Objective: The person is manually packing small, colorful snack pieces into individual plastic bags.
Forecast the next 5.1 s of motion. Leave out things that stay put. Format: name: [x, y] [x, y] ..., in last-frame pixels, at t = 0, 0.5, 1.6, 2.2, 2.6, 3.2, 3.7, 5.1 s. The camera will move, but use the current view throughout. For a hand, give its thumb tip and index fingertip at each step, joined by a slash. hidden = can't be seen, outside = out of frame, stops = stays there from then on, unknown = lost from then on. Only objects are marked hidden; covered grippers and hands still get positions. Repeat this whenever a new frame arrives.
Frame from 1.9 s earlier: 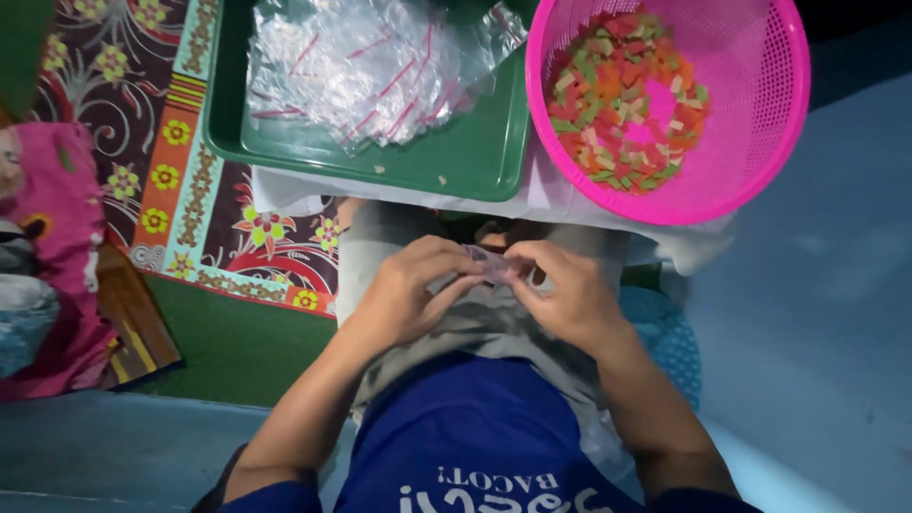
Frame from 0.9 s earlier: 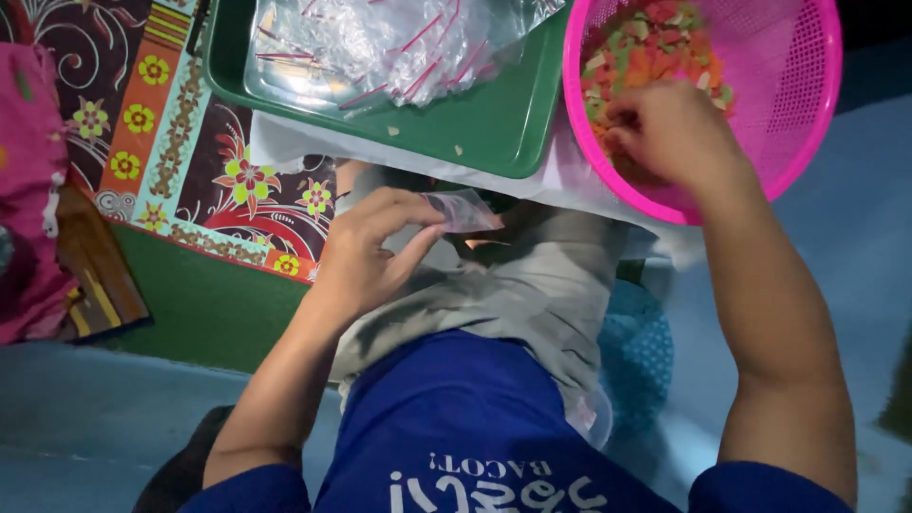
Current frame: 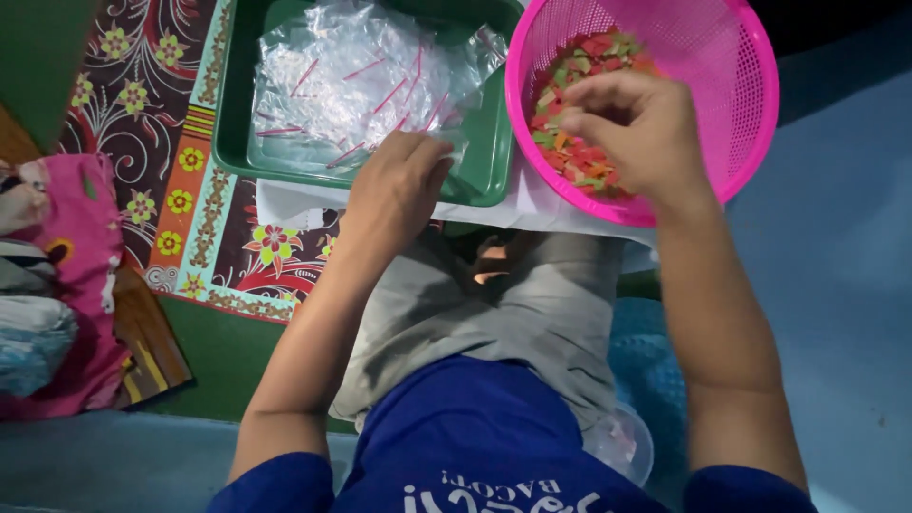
small clear zip bag: [456, 154] [453, 154] [450, 224] hidden hidden hidden hidden hidden
pinch of colorful snack pieces: [561, 108] [465, 131] hidden hidden hidden hidden hidden hidden
left hand: [444, 166]/[447, 147] [447, 170]/[437, 141] [441, 236]/[443, 231] [432, 255]/[433, 230] [413, 262]/[416, 245] [410, 118]/[407, 88] [426, 99]/[430, 92] [465, 264]/[471, 263]
right hand: [564, 122]/[566, 98] [479, 146]/[466, 120] [466, 235]/[467, 234] outside [427, 80]/[413, 15] [486, 325]/[473, 306] [478, 317]/[467, 295] [485, 262]/[489, 261]

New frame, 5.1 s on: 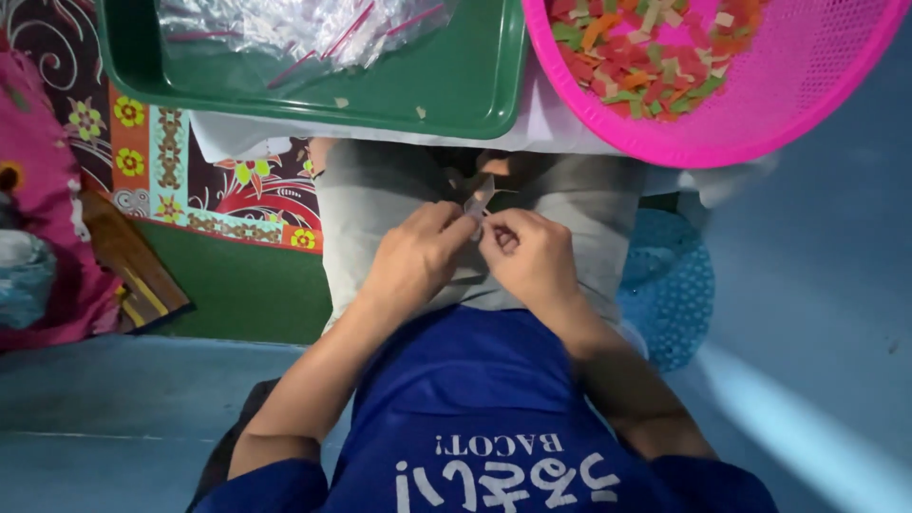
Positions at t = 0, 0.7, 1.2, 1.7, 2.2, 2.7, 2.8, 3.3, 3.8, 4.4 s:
small clear zip bag: [477, 201] [490, 251] [447, 232] [429, 191] [429, 113] [459, 102] [462, 105] [449, 115] [480, 209] [473, 216]
small orange snack piece: hidden hidden hidden [668, 42] [663, 37] [505, 81] [480, 90] hidden hidden hidden
left hand: [463, 229]/[471, 230] [465, 255]/[467, 253] [439, 248]/[438, 237] [420, 213]/[421, 199] [436, 138]/[428, 121] [453, 121]/[442, 82] [457, 122]/[444, 81] [449, 132]/[440, 121] [453, 233]/[449, 201] [461, 221]/[461, 216]
right hand: [487, 227]/[490, 226] [509, 237]/[500, 229] [648, 101]/[648, 57] [683, 61]/[680, 22] [671, 59]/[672, 26] [523, 94]/[507, 72] [500, 100]/[482, 77] [488, 147]/[480, 89] [506, 203]/[504, 187] [481, 201]/[484, 206]

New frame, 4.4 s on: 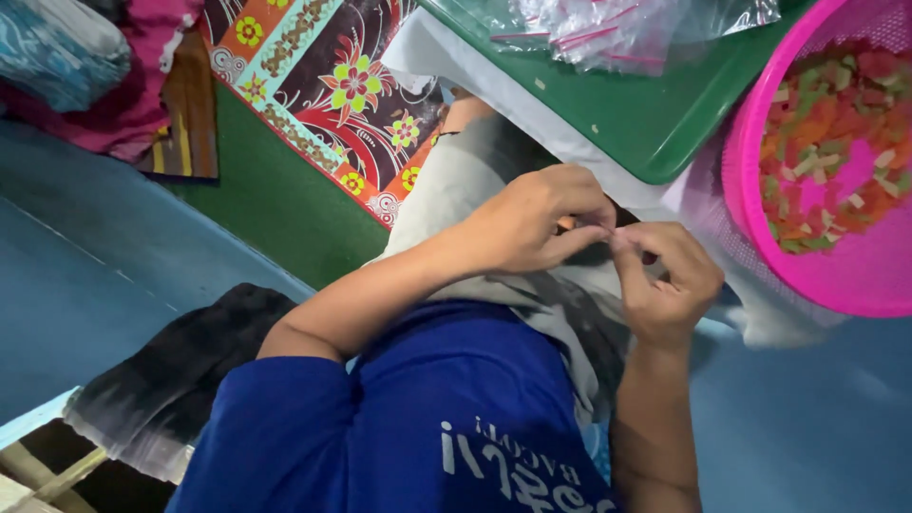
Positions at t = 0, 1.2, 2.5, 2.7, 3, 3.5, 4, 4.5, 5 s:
small clear zip bag: hidden hidden hidden hidden hidden hidden [606, 50] [625, 208] [605, 242]
left hand: [609, 232]/[609, 228] [604, 249]/[603, 241] [544, 357]/[581, 359] [548, 348]/[554, 349] [581, 237]/[586, 229] [587, 84]/[603, 38] [607, 51]/[606, 46] [602, 249]/[599, 240] [595, 240]/[582, 241]
right hand: [614, 226]/[617, 232] [605, 247]/[609, 246] outside [766, 61]/outside [592, 397]/[570, 355] [638, 463]/[605, 434] [603, 332]/[600, 324] [591, 251]/[615, 241] [617, 251]/[617, 258]

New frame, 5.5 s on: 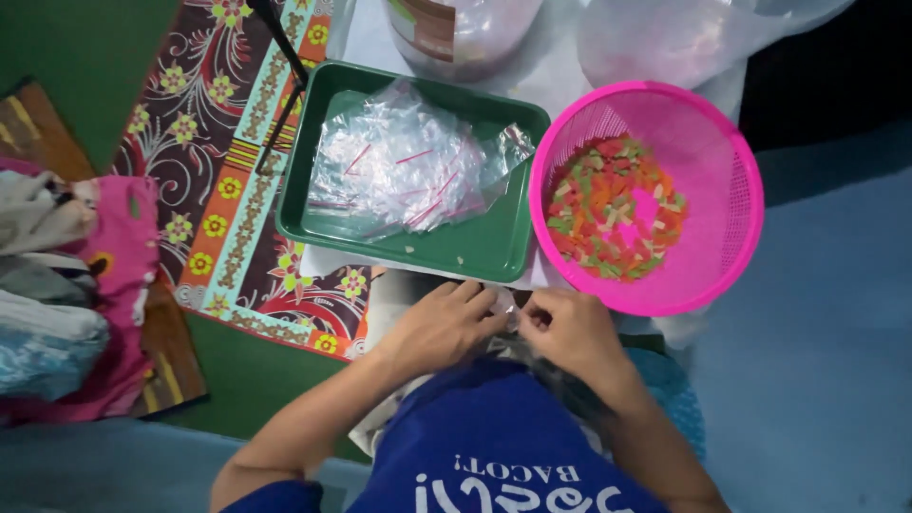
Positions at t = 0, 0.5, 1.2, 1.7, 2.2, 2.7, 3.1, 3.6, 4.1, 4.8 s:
small clear zip bag: [503, 305] [516, 275] [481, 246] [492, 211] [492, 212] [498, 218] [498, 222] [498, 225] [501, 228] [506, 255]
small orange snack piece: hidden hidden hidden [606, 209] [605, 206] [546, 218] hidden hidden hidden hidden
left hand: [492, 320]/[499, 313] [507, 281]/[511, 273] [476, 258]/[477, 248] [487, 224]/[488, 218] [486, 224]/[489, 216] [493, 235]/[493, 209] [491, 235]/[491, 210] [492, 236]/[493, 212] [494, 239]/[495, 214] [492, 261]/[497, 255]
right hand: [524, 314]/[530, 320] [527, 294]/[539, 273] [599, 235]/[596, 225] [611, 217]/[612, 204] [607, 214]/[609, 202] [554, 223]/[559, 206] [570, 214]/[567, 191] [588, 229]/[583, 222] [541, 230]/[535, 213] [513, 261]/[521, 235]

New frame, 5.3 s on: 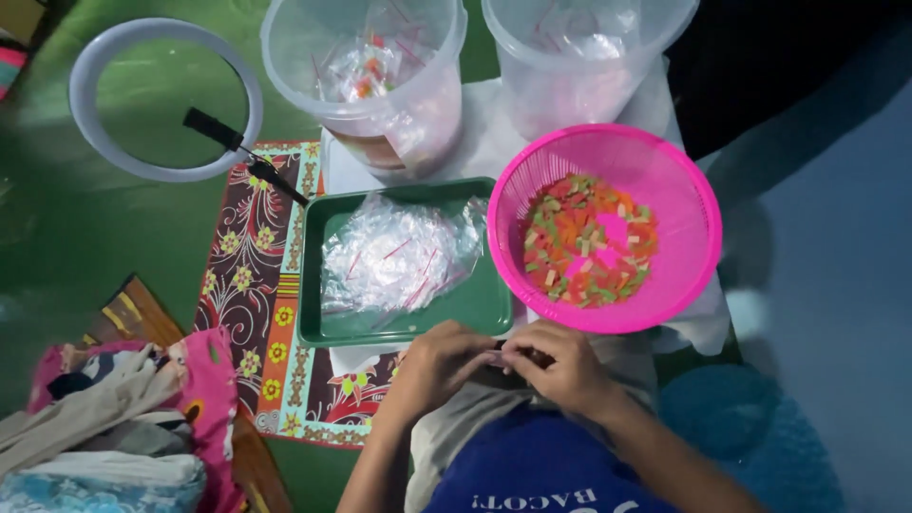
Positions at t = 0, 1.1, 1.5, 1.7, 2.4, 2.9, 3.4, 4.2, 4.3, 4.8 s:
small clear zip bag: [497, 353] outside outside [900, 158] [885, 152] [872, 150] [860, 149] [581, 57] [450, 51] hidden
left hand: [489, 360]/[494, 351] [468, 343]/[455, 321] [468, 344]/[463, 325] [467, 347]/[462, 327] [468, 348]/[464, 331] [466, 346]/[461, 330] [464, 345]/[461, 327] [465, 339]/[463, 326] [466, 336]/[463, 324] [473, 332]/[458, 296]
right hand: [505, 358]/[507, 352] [911, 254]/outside [814, 213]/outside [757, 206]/[850, 197] [758, 198]/[845, 191] [750, 193]/[823, 193] [750, 190]/[818, 185] [550, 70]/[555, 51] [485, 96]/[473, 33] [527, 386]/[515, 364]

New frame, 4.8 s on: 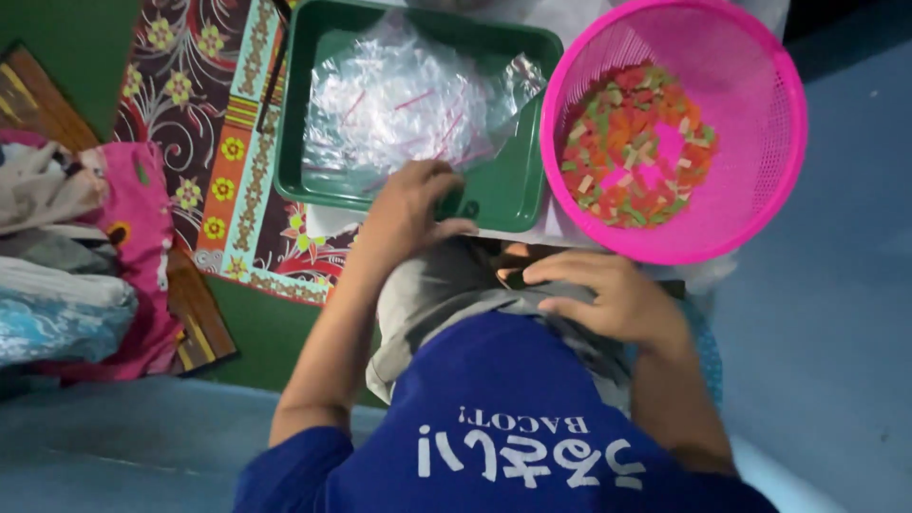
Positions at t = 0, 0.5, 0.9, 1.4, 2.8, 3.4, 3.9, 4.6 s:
small clear zip bag: hidden hidden [518, 220] [511, 242] [487, 254] [476, 222] [483, 224] [472, 213]
left hand: [474, 229]/[463, 184] [467, 161]/[467, 161] [492, 238]/[491, 232] [523, 285]/[507, 276] [480, 270]/[485, 260] [462, 236]/[469, 225] [470, 234]/[476, 223] [470, 229]/[457, 216]
right hand: [537, 302]/[526, 276] [514, 303]/[507, 284] [509, 273]/[513, 257] [527, 270]/[532, 269] [612, 231]/[617, 210] [642, 219]/[640, 200] [644, 208]/[649, 193] [487, 222]/[484, 203]

